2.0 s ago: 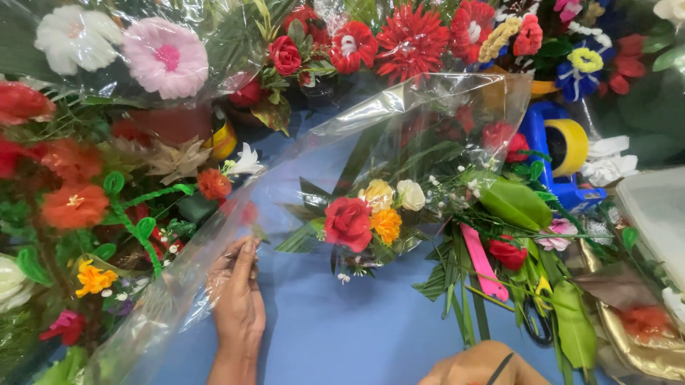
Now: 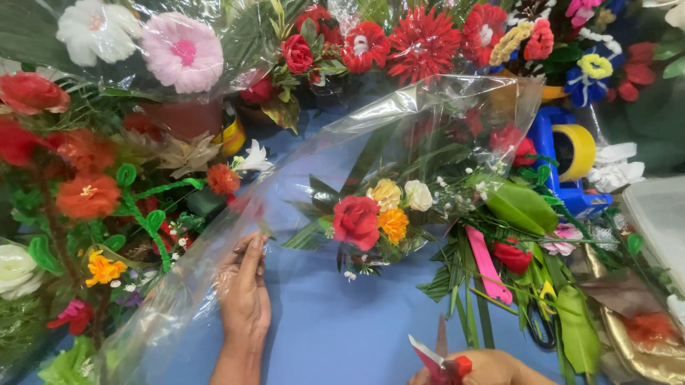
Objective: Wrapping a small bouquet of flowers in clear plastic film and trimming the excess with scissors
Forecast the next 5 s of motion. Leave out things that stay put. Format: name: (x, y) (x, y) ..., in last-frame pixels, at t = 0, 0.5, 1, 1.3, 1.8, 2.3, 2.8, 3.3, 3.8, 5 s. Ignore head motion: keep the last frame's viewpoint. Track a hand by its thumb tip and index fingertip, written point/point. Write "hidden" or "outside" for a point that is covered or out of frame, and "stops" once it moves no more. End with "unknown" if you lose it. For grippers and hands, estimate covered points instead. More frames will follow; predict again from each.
red-handled scissors: hidden hidden (433, 351) (367, 368) (368, 370) (407, 198) (325, 142) (312, 148) (340, 141) (330, 141)
clear plastic film: (300, 176) (300, 177) (301, 177) (299, 177) (295, 178) (293, 178) (284, 181) stops

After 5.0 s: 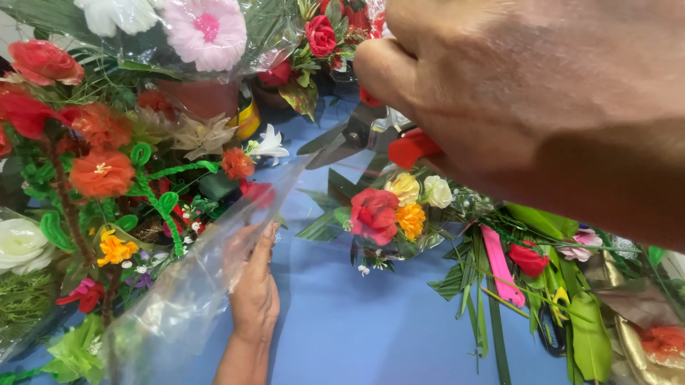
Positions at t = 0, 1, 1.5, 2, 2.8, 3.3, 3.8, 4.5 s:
red-handled scissors: (360, 133) (355, 136) (352, 146) (355, 140) (347, 132) (334, 128) (336, 129) (349, 137)
left hand: (269, 229)/(264, 225) (269, 231)/(269, 225) (267, 232)/(269, 228) (267, 236)/(258, 229) (267, 247)/(254, 232) (291, 282)/(248, 232) (269, 179)/(252, 160) (284, 160)/(265, 161)
right hand: (574, 135)/(587, 83) (424, 142)/(434, 78) (403, 171)/(413, 96) (410, 161)/(435, 97) (405, 121)/(440, 82) (440, 96)/(471, 53) (491, 119)/(533, 61) (390, 167)/(419, 97)

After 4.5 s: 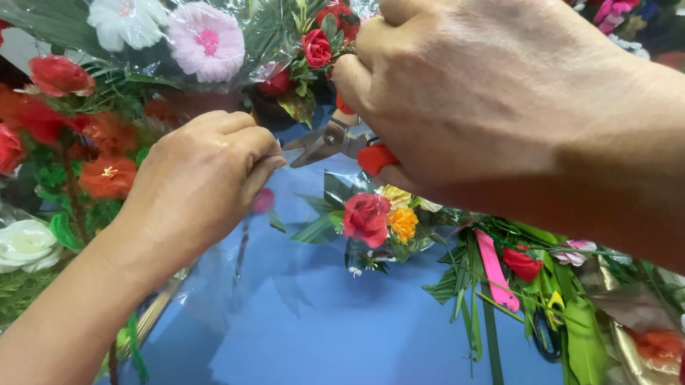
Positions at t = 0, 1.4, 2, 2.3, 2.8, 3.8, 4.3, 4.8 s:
red-handled scissors: (336, 138) (360, 118) (353, 131) (352, 128) (354, 132) (405, 148) (435, 229) (420, 270)
clear plastic film: (293, 164) (303, 156) (303, 156) (304, 156) (308, 158) (306, 157) (312, 166) (312, 166)
left hand: (280, 161)/(262, 163) (257, 150)/(260, 168) (268, 139)/(260, 164) (275, 138)/(262, 163) (279, 144)/(265, 167) (291, 157)/(279, 149) (362, 224)/(380, 206) (409, 245)/(382, 270)
right hand: (375, 166)/(400, 101) (397, 155)/(421, 80) (390, 167)/(411, 102) (380, 168)/(426, 95) (391, 163)/(425, 97) (430, 186)/(481, 110) (451, 265)/(491, 209) (434, 300)/(460, 246)

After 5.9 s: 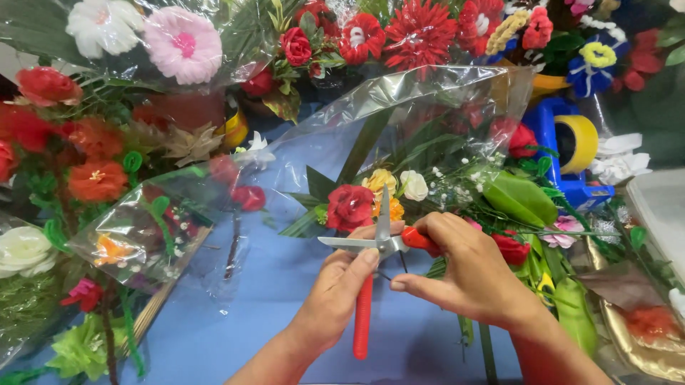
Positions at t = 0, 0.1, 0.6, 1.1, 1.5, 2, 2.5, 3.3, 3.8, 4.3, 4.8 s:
red-handled scissors: (383, 246) (379, 246) (410, 307) (391, 284) (417, 262) (364, 133) (305, 111) (279, 125) (280, 125) (285, 126) (286, 130)
clear plastic film: (293, 160) (293, 160) (293, 160) (293, 160) (293, 160) (279, 156) (272, 155) (264, 160) stops
left hand: (376, 249)/(403, 231) (376, 244)/(402, 229) (402, 311)/(425, 302) (396, 277)/(410, 275) (350, 263)/(344, 230) (221, 175)/(217, 163) (223, 170)/(229, 161) (229, 169)/(218, 168) (228, 155)/(222, 162) (243, 162)/(233, 158) (239, 155)/(226, 162)
right hand: (391, 285)/(419, 248) (389, 284)/(419, 256) (460, 341)/(384, 305) (389, 328)/(368, 296) (413, 296)/(389, 271) (395, 166)/(385, 101) (342, 136)/(335, 73) (314, 152)/(315, 87) (324, 116)/(349, 94) (331, 97)/(353, 89) (316, 129)/(334, 83)

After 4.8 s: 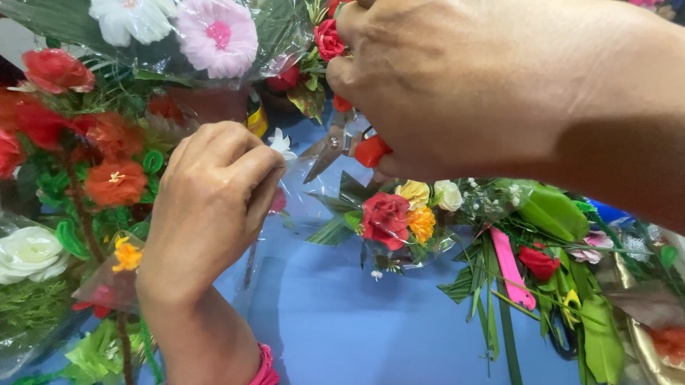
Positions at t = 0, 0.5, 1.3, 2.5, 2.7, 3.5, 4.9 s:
red-handled scissors: (338, 142) (342, 144) (358, 136) (356, 144) (357, 139) (347, 145) (329, 159)
left hand: (283, 167)/(270, 174) (297, 159)/(282, 180) (301, 158)/(288, 175) (300, 155)/(282, 177) (299, 155)/(286, 174) (300, 153)/(285, 177) (296, 155)/(281, 181)
right hand: (374, 144)/(396, 93) (378, 156)/(390, 92) (387, 158)/(416, 91) (380, 179)/(420, 103) (383, 173)/(422, 97) (378, 159)/(414, 97) (386, 121)/(409, 142)

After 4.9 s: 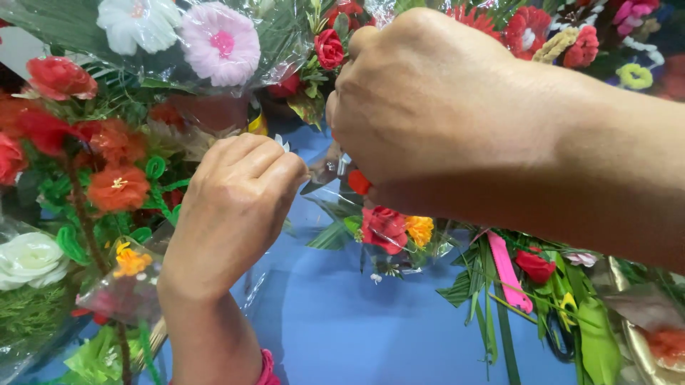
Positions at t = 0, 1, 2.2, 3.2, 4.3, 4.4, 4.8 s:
red-handled scissors: (333, 166) (332, 167) (334, 166) (332, 165) (528, 174) (553, 185) (550, 255)
clear plastic film: (311, 178) (300, 183) (304, 185) (304, 181) (327, 188) stops
left hand: (300, 161)/(285, 187) (276, 185)/(262, 193) (283, 183)/(269, 198) (284, 193)/(265, 195) (274, 196)/(252, 154) (257, 211)/(230, 161) (279, 360)/(286, 323)
right hand: (388, 130)/(409, 150) (364, 154)/(411, 149) (368, 130)/(386, 136) (402, 122)/(403, 155) (533, 237)/(583, 157) (550, 248)/(590, 175) (551, 286)/(525, 253)

